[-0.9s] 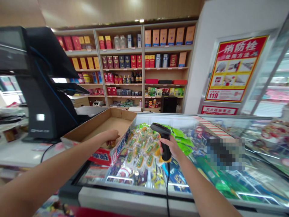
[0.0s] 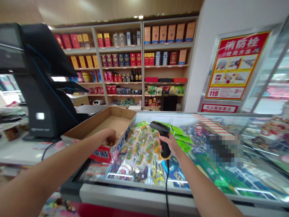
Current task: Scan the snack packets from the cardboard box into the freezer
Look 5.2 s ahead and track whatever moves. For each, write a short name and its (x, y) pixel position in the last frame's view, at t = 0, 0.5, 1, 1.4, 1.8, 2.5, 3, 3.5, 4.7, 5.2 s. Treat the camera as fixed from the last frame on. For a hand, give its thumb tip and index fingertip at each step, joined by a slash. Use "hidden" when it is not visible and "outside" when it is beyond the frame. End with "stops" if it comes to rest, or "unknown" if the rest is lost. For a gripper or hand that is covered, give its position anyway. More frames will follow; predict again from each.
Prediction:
black barcode scanner: (163, 137) (163, 137) (162, 138) (161, 139) (161, 140) (166, 137) (172, 131) (169, 132) (167, 135) (160, 141)
small clear snack packet: (110, 142) (126, 115) (140, 126) (142, 126) (142, 126) (144, 130) (153, 124) hidden hidden hidden
left hand: (120, 141)/(118, 139) (127, 117)/(127, 114) (144, 128)/(140, 124) (145, 130)/(142, 125) (145, 131)/(142, 126) (146, 133)/(144, 129) (156, 124)/(155, 125) (118, 134)/(116, 132) (132, 118)/(129, 121) (139, 124)/(136, 121)
right hand: (159, 136)/(158, 137) (158, 137)/(157, 137) (158, 139)/(157, 138) (157, 140)/(155, 139) (156, 141)/(156, 142) (162, 135)/(159, 133) (169, 129)/(167, 128) (166, 130)/(165, 130) (164, 132)/(162, 131) (155, 143)/(157, 146)

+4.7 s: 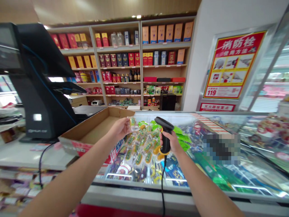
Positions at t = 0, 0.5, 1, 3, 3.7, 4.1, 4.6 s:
black barcode scanner: (166, 134) (159, 140) (158, 141) (169, 132) (166, 134) (160, 139) (161, 139)
small clear snack packet: (132, 122) (136, 125) (137, 127) hidden hidden hidden hidden
small clear snack packet: hidden (107, 141) (107, 141) hidden (141, 125) stops
left hand: (131, 118)/(128, 121) (138, 124)/(134, 121) (138, 124)/(135, 120) unknown
right hand: (162, 131)/(161, 131) (154, 142)/(156, 145) (153, 143)/(156, 147) (166, 129)/(164, 129) (162, 132)/(160, 132) (156, 139)/(154, 139) (156, 139)/(155, 140)

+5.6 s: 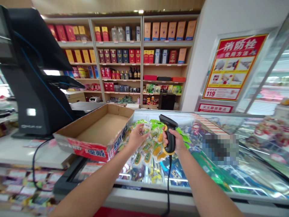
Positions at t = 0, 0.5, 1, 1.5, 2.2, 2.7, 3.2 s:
black barcode scanner: (170, 132) (171, 131) (169, 133) (169, 133) (167, 135) (160, 139) (159, 141)
right hand: (168, 129)/(164, 129) (170, 128)/(165, 129) (167, 129)/(163, 130) (167, 130)/(163, 130) (164, 132)/(161, 131) (154, 142)/(157, 146) (154, 143)/(158, 148)

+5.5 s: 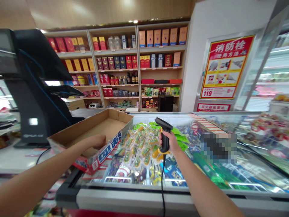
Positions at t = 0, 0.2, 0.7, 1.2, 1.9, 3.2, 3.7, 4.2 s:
black barcode scanner: (165, 134) (161, 137) (155, 170) (147, 177) (142, 175) (165, 180) (163, 182) (160, 183)
small clear snack packet: hidden (106, 125) (124, 144) (126, 145) (129, 145) hidden hidden hidden
left hand: (107, 142)/(103, 139) (111, 125)/(107, 122) (125, 145)/(121, 143) (128, 150)/(123, 149) (129, 151)/(123, 150) (104, 147)/(105, 145) (116, 143)/(113, 140) unknown
right hand: (162, 131)/(161, 131) (157, 134)/(157, 134) (149, 161)/(148, 160) (142, 166)/(142, 166) (135, 165)/(138, 170) (159, 169)/(159, 167) (156, 170)/(156, 169) (153, 172)/(154, 171)

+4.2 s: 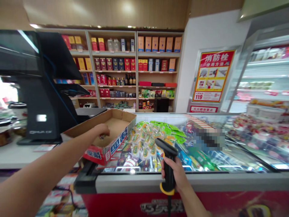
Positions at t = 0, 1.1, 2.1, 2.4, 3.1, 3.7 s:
black barcode scanner: (168, 164) (158, 161) (163, 162) (181, 151) stops
shallow cardboard box: (103, 134) (103, 134) (103, 134) (103, 134) (102, 134) (84, 136)
right hand: (163, 155)/(162, 157) (151, 161)/(154, 164) (155, 159)/(157, 161) (178, 145)/(176, 146) (181, 145)/(180, 147) (177, 146)/(179, 148)

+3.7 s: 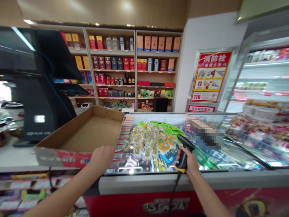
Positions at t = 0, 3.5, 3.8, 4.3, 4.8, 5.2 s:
black barcode scanner: (184, 152) (178, 154) (172, 162) (160, 152) (153, 131) (152, 135)
small clear snack packet: hidden (150, 144) (150, 145) (136, 136) (134, 124) (135, 125)
left hand: (111, 154)/(111, 155) (152, 147)/(150, 144) (150, 146)/(147, 147) (136, 134)/(132, 138) (135, 125)/(132, 128) (136, 124)/(133, 128)
right hand: (179, 146)/(180, 148) (172, 150)/(173, 154) (166, 157)/(166, 160) (154, 151)/(154, 152) (149, 131)/(150, 134) (149, 136)/(151, 139)

